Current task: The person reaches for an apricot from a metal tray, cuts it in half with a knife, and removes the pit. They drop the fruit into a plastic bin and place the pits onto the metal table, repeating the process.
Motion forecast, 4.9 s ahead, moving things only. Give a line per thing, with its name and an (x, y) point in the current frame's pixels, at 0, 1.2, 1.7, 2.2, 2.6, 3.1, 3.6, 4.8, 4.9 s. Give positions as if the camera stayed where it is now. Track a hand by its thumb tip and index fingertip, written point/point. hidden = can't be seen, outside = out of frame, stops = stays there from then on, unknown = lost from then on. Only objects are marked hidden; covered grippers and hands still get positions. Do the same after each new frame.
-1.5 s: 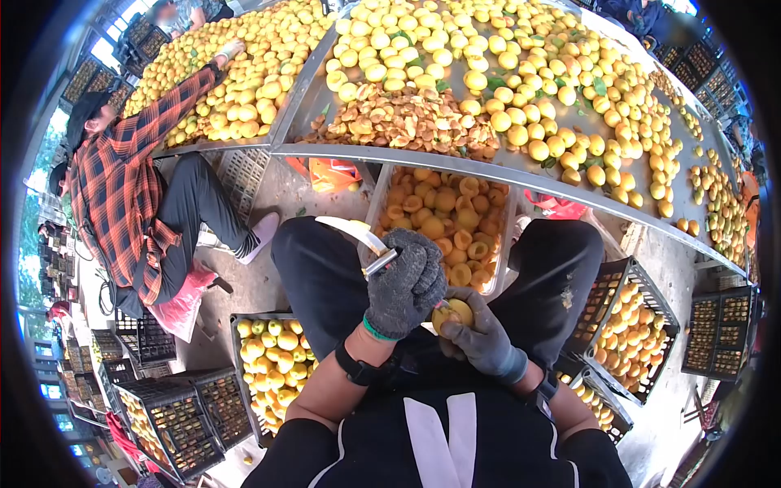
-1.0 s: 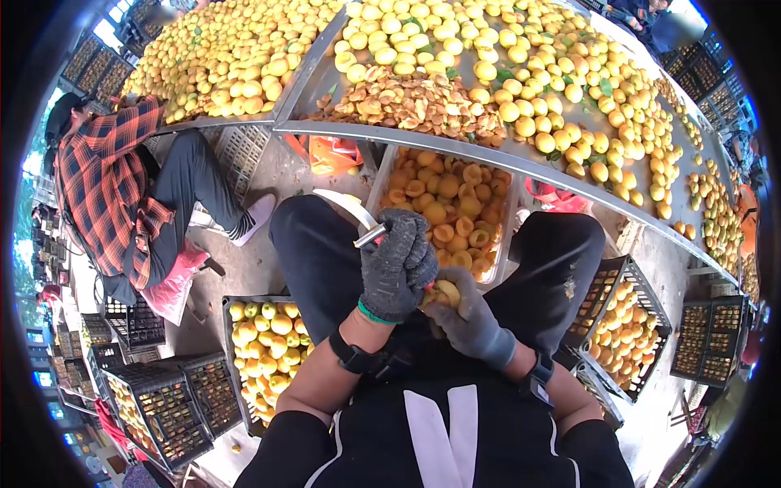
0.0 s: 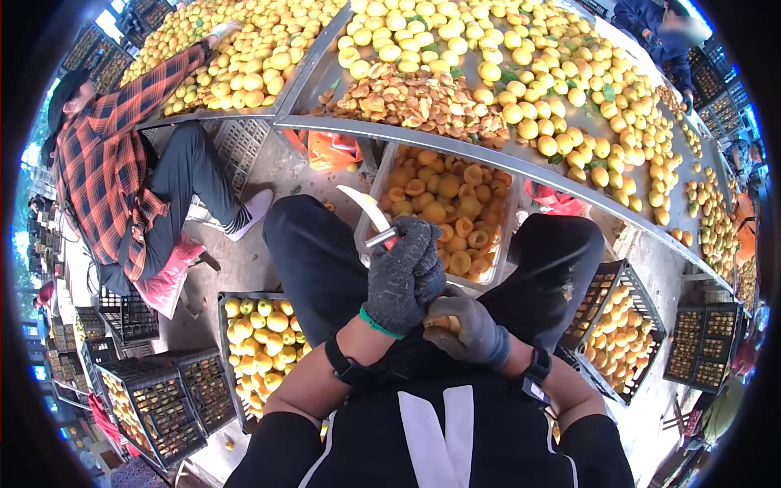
curved knife with red handle: (381, 227) (363, 232) (350, 205) (379, 250) (373, 261) (380, 226) (379, 224) (416, 237) (429, 250)
yellow apricot: (443, 323) (436, 308) (451, 289) (459, 293) (454, 297) (447, 299) (451, 285) (446, 320) (445, 335)
left hand: (422, 230)/(430, 232) (413, 234)/(419, 233) (394, 197)/(401, 199) (449, 269)/(449, 250) (435, 265)/(439, 254) (425, 221)/(429, 222) (426, 221)/(429, 222) (459, 262)/(460, 253) (465, 277)/(467, 267)
right hand: (427, 336)/(434, 310) (418, 326)/(434, 267) (447, 299)/(442, 272) (445, 313)/(443, 274) (437, 317)/(439, 275) (437, 319)/(433, 285) (442, 296)/(441, 269) (433, 341)/(427, 307) (438, 358)/(425, 329)

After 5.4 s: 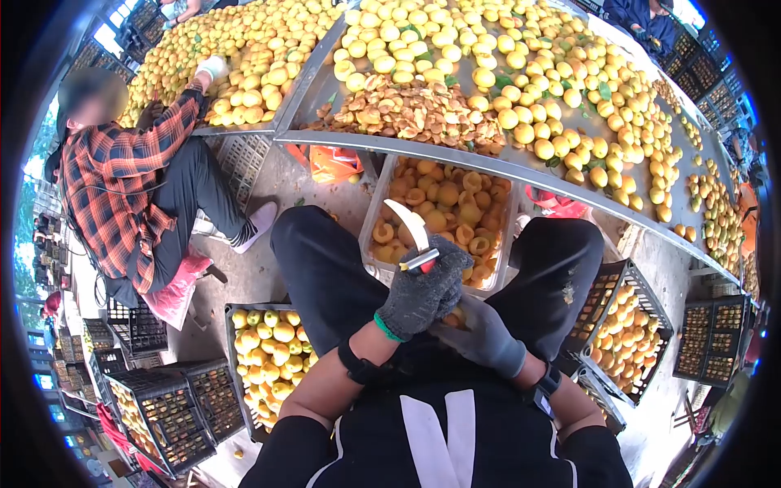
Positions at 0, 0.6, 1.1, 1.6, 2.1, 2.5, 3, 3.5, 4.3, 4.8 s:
curved knife with red handle: (422, 248) (361, 245) (380, 259) (360, 257) (341, 241) (390, 243) (389, 205) (377, 182) (344, 203) (376, 200)
yellow apricot: (453, 318) (447, 282) (427, 277) (406, 271) (383, 265) (399, 262) (412, 232) (461, 174) hidden hidden
left hand: (453, 255)/(456, 252) (388, 248)/(390, 253) (399, 277)/(377, 247) (372, 264)/(350, 239) (363, 245)/(360, 237) (415, 263)/(392, 226) (399, 212)/(407, 211) (396, 195)/(395, 185) (355, 201)/(368, 202) (395, 204)/(394, 214)
right hand: (431, 329)/(434, 305) (450, 274)/(439, 269) (391, 273)/(383, 267) (389, 259)/(377, 251) (388, 266)/(377, 251) (403, 267)/(396, 260) (445, 246)/(427, 220) (463, 203)/(460, 204) (442, 175)/(429, 175) (339, 335)/(321, 295)

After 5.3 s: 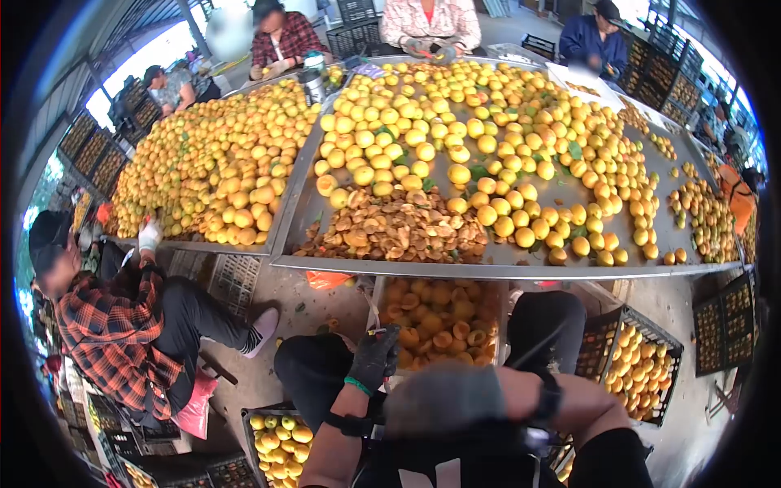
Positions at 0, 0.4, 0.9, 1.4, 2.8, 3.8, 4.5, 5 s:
curved knife with red handle: (376, 327) (367, 332) (357, 338) (347, 343) (317, 382) hidden hidden (370, 317)
orange apricot: hidden hidden hidden hidden hidden hidden (594, 183) (448, 372)
left hand: (395, 331)/(396, 338) (388, 337)/(392, 337) (391, 342)/(391, 346) (362, 344)/(368, 352) (330, 374)/(334, 386) (409, 343)/(394, 342) (423, 335)/(421, 334) (402, 323)/(398, 307)
right hand: (414, 417)/(411, 409) (438, 382)/(439, 368) (424, 368)/(417, 357) (436, 351)/(434, 345) (444, 410)/(427, 398) (613, 221)/(616, 216) (605, 183)/(596, 174) (457, 348)/(432, 357)

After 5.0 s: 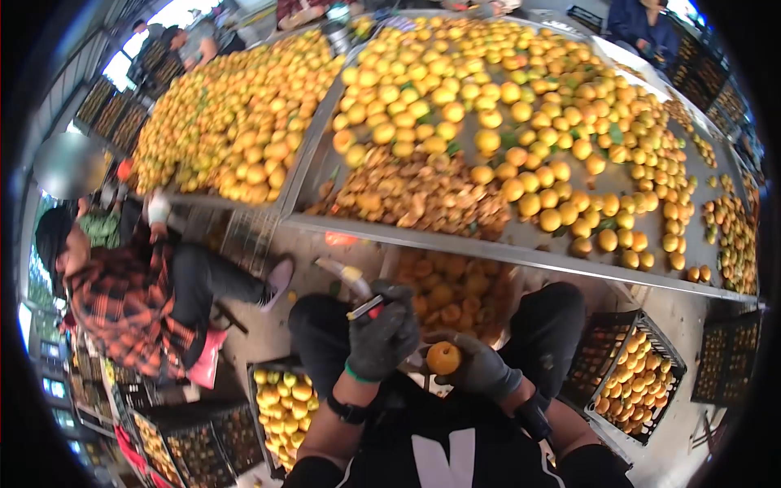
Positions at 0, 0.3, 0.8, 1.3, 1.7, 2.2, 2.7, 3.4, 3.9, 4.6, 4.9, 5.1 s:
curved knife with red handle: (364, 295) (369, 322) (342, 348) (412, 353) (401, 363) (412, 375) (415, 371) (391, 362) (412, 383) (421, 382) (425, 371) (426, 364)
orange apricot: (443, 357) (422, 400) (431, 368) (426, 363) (429, 376) (431, 381) (427, 382) (447, 355) (445, 373) (452, 379) (454, 373) (454, 370)
left hand: (397, 306)/(395, 288) (394, 346)/(402, 321) (372, 353)/(369, 343) (411, 368)/(406, 353) (409, 382)/(402, 367) (411, 387)/(409, 371) (419, 390)/(413, 366) (404, 381)/(397, 350) (416, 388)/(409, 366) (407, 384)/(412, 372) (411, 376)/(416, 360) (412, 369)/(416, 353)
right hand: (456, 333)/(430, 339) (421, 379)/(402, 385) (434, 359)/(417, 355) (406, 373)/(415, 357) (421, 391)/(418, 364) (417, 400)/(422, 371) (414, 390)/(420, 369) (458, 371)/(447, 334) (429, 399)/(435, 355) (431, 402)/(443, 364) (432, 394)/(448, 358) (430, 386)/(449, 350)

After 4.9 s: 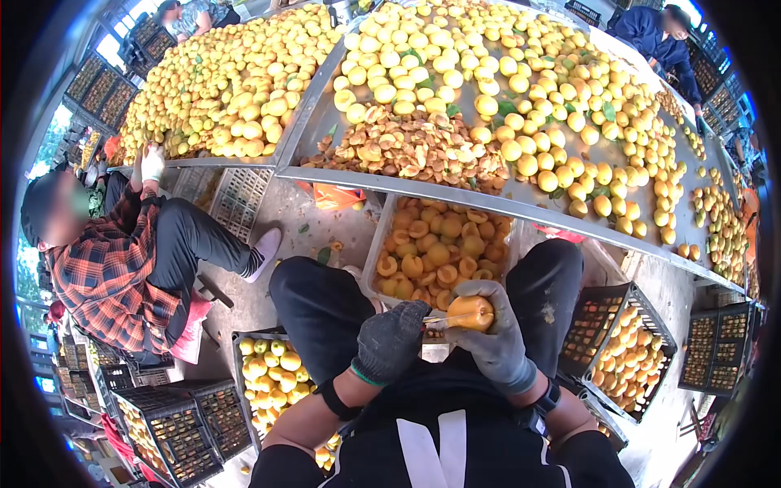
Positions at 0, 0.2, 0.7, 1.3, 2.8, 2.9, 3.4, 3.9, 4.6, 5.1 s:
curved knife with red handle: (432, 321) (432, 314) (433, 307) (439, 299) (408, 295) (398, 295) (447, 304) (454, 325) (423, 300) (447, 338)
orange apricot: (470, 314) (470, 309) (466, 302) (467, 286) (470, 267) (463, 277) (439, 318) (448, 332) (440, 307) (456, 313)
left hand: (416, 327)/(422, 309) (417, 321)/(421, 301) (423, 315)/(425, 295) (444, 315)/(435, 289) (418, 311)/(404, 293) (420, 314)/(398, 287) (457, 341)/(442, 280) (463, 354)/(452, 304) (446, 321)/(423, 284) (459, 339)/(460, 311)
right hand: (447, 338)/(463, 296) (445, 329)/(464, 288) (444, 314)/(462, 282) (474, 290)/(467, 261) (483, 264)/(459, 261) (484, 266)/(455, 270) (442, 322)/(435, 287) (444, 332)/(441, 296) (444, 304)/(440, 289) (430, 328)/(455, 291)

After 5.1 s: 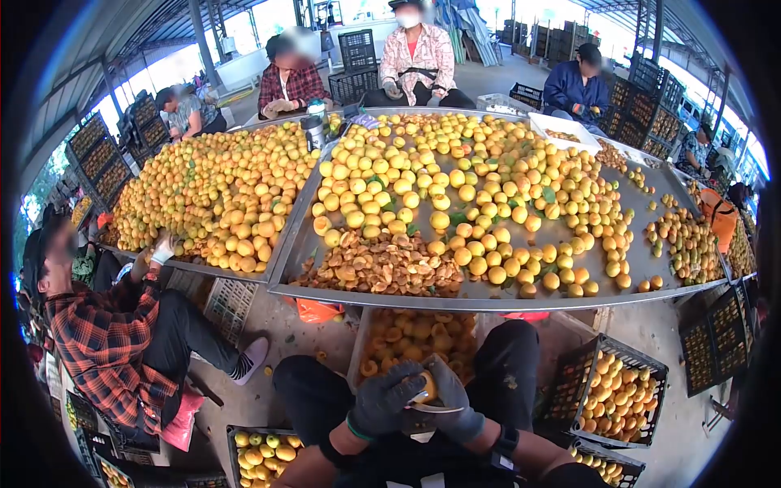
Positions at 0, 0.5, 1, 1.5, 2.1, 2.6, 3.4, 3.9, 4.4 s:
curved knife with red handle: (417, 405) (359, 339) (370, 345) (395, 367) (377, 373) (301, 356) (335, 379) (347, 376) (342, 377)
orange apricot: (422, 387) (391, 356) (394, 364) (403, 398) (415, 441) (423, 355) (413, 412) (414, 414) (412, 418)
left hand: (428, 406)/(424, 383) (369, 341)/(396, 348) (375, 354)/(394, 358) (405, 382)/(403, 376) (392, 385)/(399, 377) (312, 341)/(333, 343) (359, 370)/(362, 371) (373, 367)/(380, 371) (368, 368)/(374, 367)
right hand: (404, 400)/(420, 371) (443, 347)/(421, 358) (415, 358)/(418, 327) (410, 390)/(412, 373) (409, 422)/(392, 426) (419, 363)/(410, 343) (401, 421)/(399, 402) (404, 426)/(405, 402) (405, 431)/(404, 415)

